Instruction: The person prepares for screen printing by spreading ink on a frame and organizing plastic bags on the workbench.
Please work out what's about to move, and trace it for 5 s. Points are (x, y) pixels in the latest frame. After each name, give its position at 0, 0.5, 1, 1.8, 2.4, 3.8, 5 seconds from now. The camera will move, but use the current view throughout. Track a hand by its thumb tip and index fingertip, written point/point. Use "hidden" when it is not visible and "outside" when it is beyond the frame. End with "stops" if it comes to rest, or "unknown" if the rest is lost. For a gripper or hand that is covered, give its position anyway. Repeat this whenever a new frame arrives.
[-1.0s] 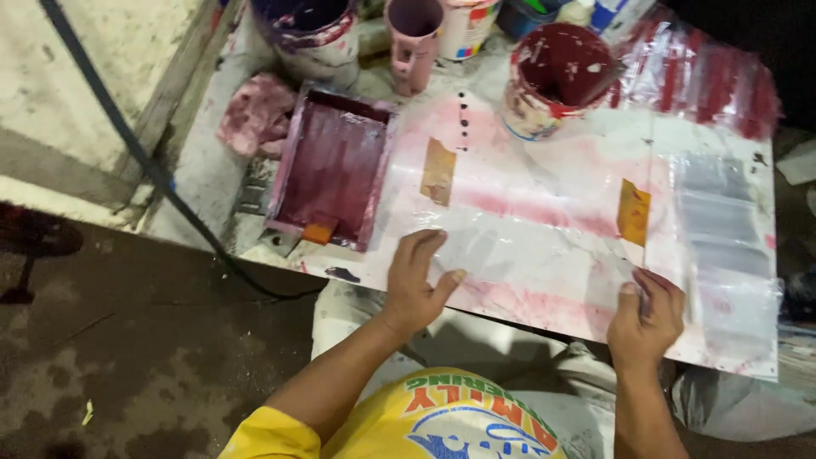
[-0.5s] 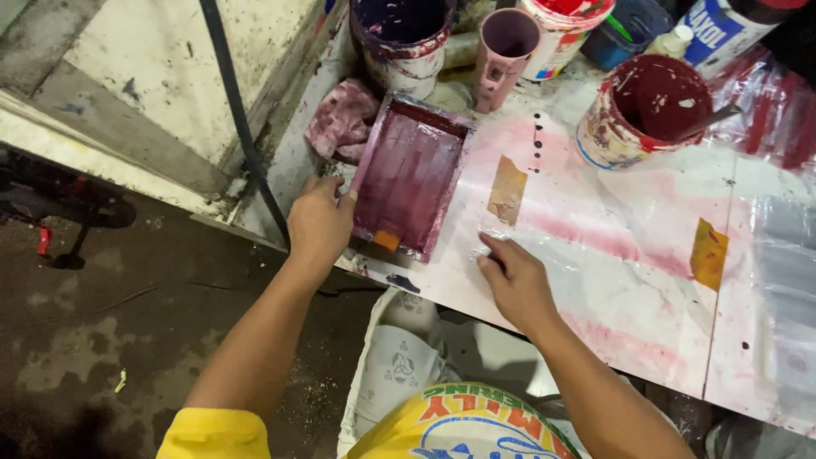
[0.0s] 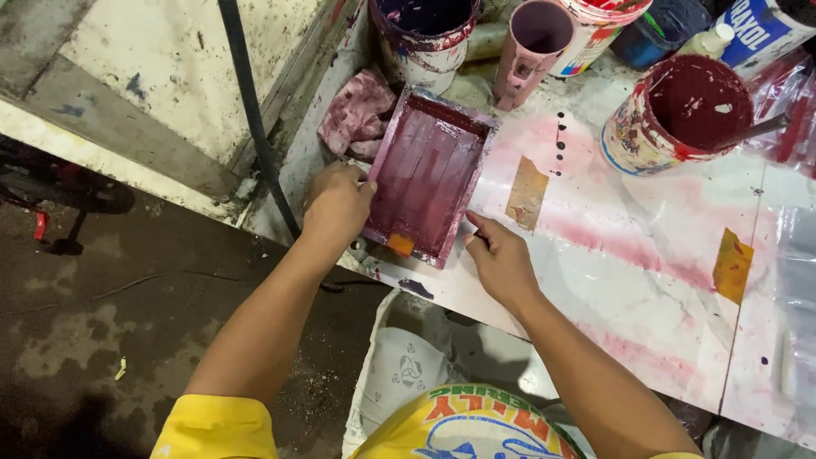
red-inked screen printing frame: (425, 176) (426, 176) (426, 175) (634, 288) (674, 316) (692, 320) (680, 308)
left hand: (370, 185)/(362, 180) (372, 188)/(362, 182) (369, 186)/(362, 183) (554, 294)/(543, 280) (608, 325)/(589, 313) (625, 337)/(599, 322) (607, 325)/(590, 311)
right hand: (471, 236)/(469, 212) (468, 237)/(468, 212) (470, 235)/(468, 209) (679, 362)/(681, 335) (724, 381)/(720, 355) (740, 386)/(737, 359) (724, 380)/(728, 352)

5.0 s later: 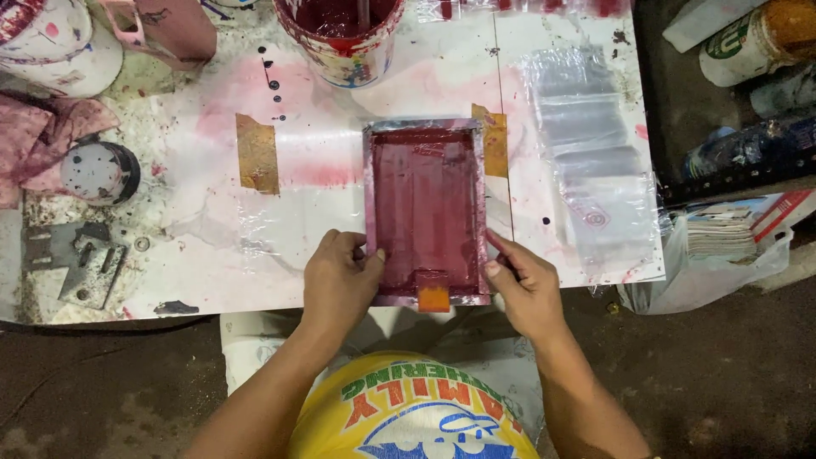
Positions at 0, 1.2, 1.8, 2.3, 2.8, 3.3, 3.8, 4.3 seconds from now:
red-inked screen printing frame: (426, 212) (459, 215) stops
left hand: (379, 256)/(365, 249) (413, 263)/(400, 250) stops
right hand: (489, 262)/(487, 232) (523, 263)/(524, 235) (520, 263)/(522, 236) (520, 262)/(520, 236) (515, 261)/(517, 233) stops

